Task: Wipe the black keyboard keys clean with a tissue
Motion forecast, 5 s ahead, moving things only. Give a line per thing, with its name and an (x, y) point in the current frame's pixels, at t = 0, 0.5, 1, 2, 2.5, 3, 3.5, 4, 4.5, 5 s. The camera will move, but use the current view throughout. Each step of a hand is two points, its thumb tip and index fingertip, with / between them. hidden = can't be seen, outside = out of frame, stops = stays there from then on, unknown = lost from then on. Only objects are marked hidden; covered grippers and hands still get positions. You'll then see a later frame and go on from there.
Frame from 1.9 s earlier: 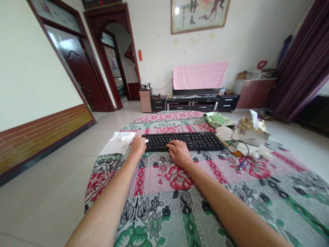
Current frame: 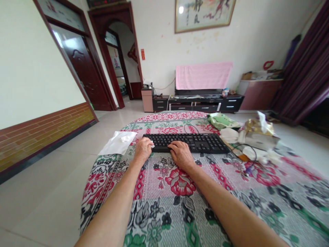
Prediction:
small crumpled white tissue: (152, 145) (152, 144) (155, 145) (147, 145) (146, 144) (147, 144) (152, 145) (153, 141) (150, 140) (157, 139)
left hand: (149, 145)/(154, 146) (148, 145)/(153, 145) (151, 143)/(156, 145) (144, 144)/(148, 144) (143, 144)/(147, 143) (144, 143)/(148, 142) (148, 143)/(151, 143) (150, 139)/(154, 140) (148, 141)/(150, 140) (155, 139)/(158, 137)
right hand: (171, 150)/(167, 147) (177, 150)/(174, 146) stops

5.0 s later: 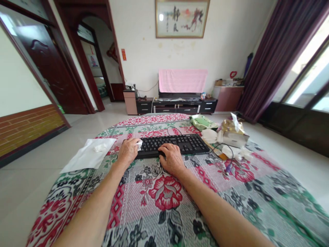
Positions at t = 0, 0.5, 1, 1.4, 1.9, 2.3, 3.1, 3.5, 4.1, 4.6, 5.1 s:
small crumpled white tissue: (139, 144) (127, 140) (130, 145) (130, 146) (131, 146) (133, 148) (132, 151) (138, 150) (138, 150) (140, 151) (133, 154)
left hand: (137, 145)/(141, 142) (123, 141)/(129, 138) (126, 144)/(131, 144) (125, 146)/(131, 145) (126, 145)/(132, 143) (128, 147)/(134, 148) (128, 149)/(134, 149) (134, 150)/(140, 149) (133, 148)/(140, 149) (135, 150)/(142, 149) (130, 154)/(135, 154)

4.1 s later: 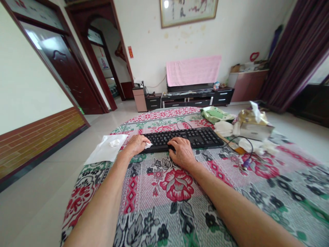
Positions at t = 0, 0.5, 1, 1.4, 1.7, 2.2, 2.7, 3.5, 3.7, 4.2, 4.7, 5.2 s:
small crumpled white tissue: (148, 145) (150, 146) (143, 149) (145, 149) (142, 151) (141, 151) (139, 152) (165, 141) (164, 140) (169, 140) (161, 145) (155, 147)
left hand: (143, 143)/(150, 144) (145, 145)/(152, 144) (141, 149)/(146, 149) (141, 148)/(145, 148) (140, 151)/(143, 151) (140, 150)/(143, 150) (137, 151)/(139, 151) (164, 142)/(163, 142) (165, 141)/(164, 140) (146, 141)/(150, 140) stops
right hand: (171, 150)/(167, 145) (171, 150)/(167, 145) (171, 150)/(168, 145) (171, 150)/(167, 145) (171, 150)/(167, 145) (171, 150)/(167, 145) (171, 150)/(168, 145) (164, 146)/(165, 136) (165, 144)/(164, 138) (173, 143)/(170, 139) (165, 145)/(161, 145) (159, 148)/(156, 149)

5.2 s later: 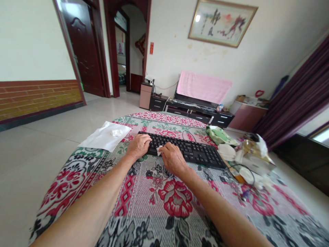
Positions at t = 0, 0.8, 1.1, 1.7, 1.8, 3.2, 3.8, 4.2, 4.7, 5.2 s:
small crumpled white tissue: (159, 150) (173, 149) (168, 153) (172, 148) (173, 149) (184, 149) (181, 144) (189, 142) (195, 144) (203, 145)
left hand: (149, 140)/(152, 141) (156, 142)/(154, 141) (155, 142)/(154, 141) (155, 142)/(154, 140) (155, 142)/(154, 140) (154, 143)/(153, 140) (170, 152)/(170, 146) stops
right hand: (163, 152)/(159, 152) (177, 151)/(173, 151) (174, 157)/(168, 154) (178, 151)/(171, 150) (178, 152)/(171, 151) (188, 150)/(184, 149) (186, 146)/(180, 145) (192, 144)/(186, 142) (199, 145)/(193, 143) unknown

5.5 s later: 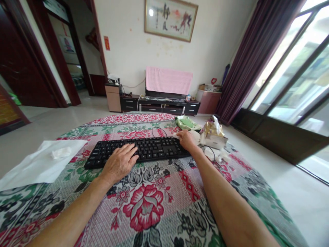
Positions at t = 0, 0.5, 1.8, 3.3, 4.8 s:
small crumpled white tissue: (176, 136) (174, 139) (165, 148) (156, 155) (187, 144)
left hand: (138, 157)/(138, 148) (137, 156)/(138, 149) (137, 156)/(139, 149) (140, 160)/(139, 158) (140, 160)/(139, 159)
right hand: (182, 136)/(177, 135) (180, 141)/(175, 139) (169, 151)/(164, 150) (161, 159)/(157, 158) (190, 148)/(186, 145)

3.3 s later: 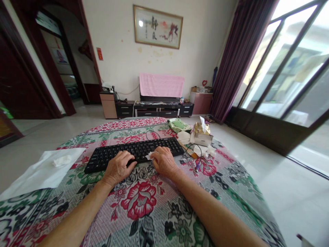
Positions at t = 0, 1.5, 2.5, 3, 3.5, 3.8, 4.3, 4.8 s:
small crumpled white tissue: (150, 156) (177, 144) (206, 139) hidden hidden hidden hidden hidden
larger white tissue: (199, 150) (199, 150) (202, 149) (203, 148) (199, 136) (163, 146) (138, 154) (140, 152)
left hand: (135, 161)/(134, 159) (135, 161)/(134, 160) (135, 162)/(133, 160) (135, 162)/(133, 159) (135, 162)/(134, 160) (136, 159)/(135, 157) (141, 159)/(141, 151) (138, 158)/(140, 152)
right hand: (154, 159)/(151, 158) (180, 147)/(177, 145) (205, 140)/(201, 138) (204, 146)/(204, 148) (202, 133)/(201, 133) (166, 143)/(167, 142) (139, 150)/(143, 149) (145, 145)/(147, 147)

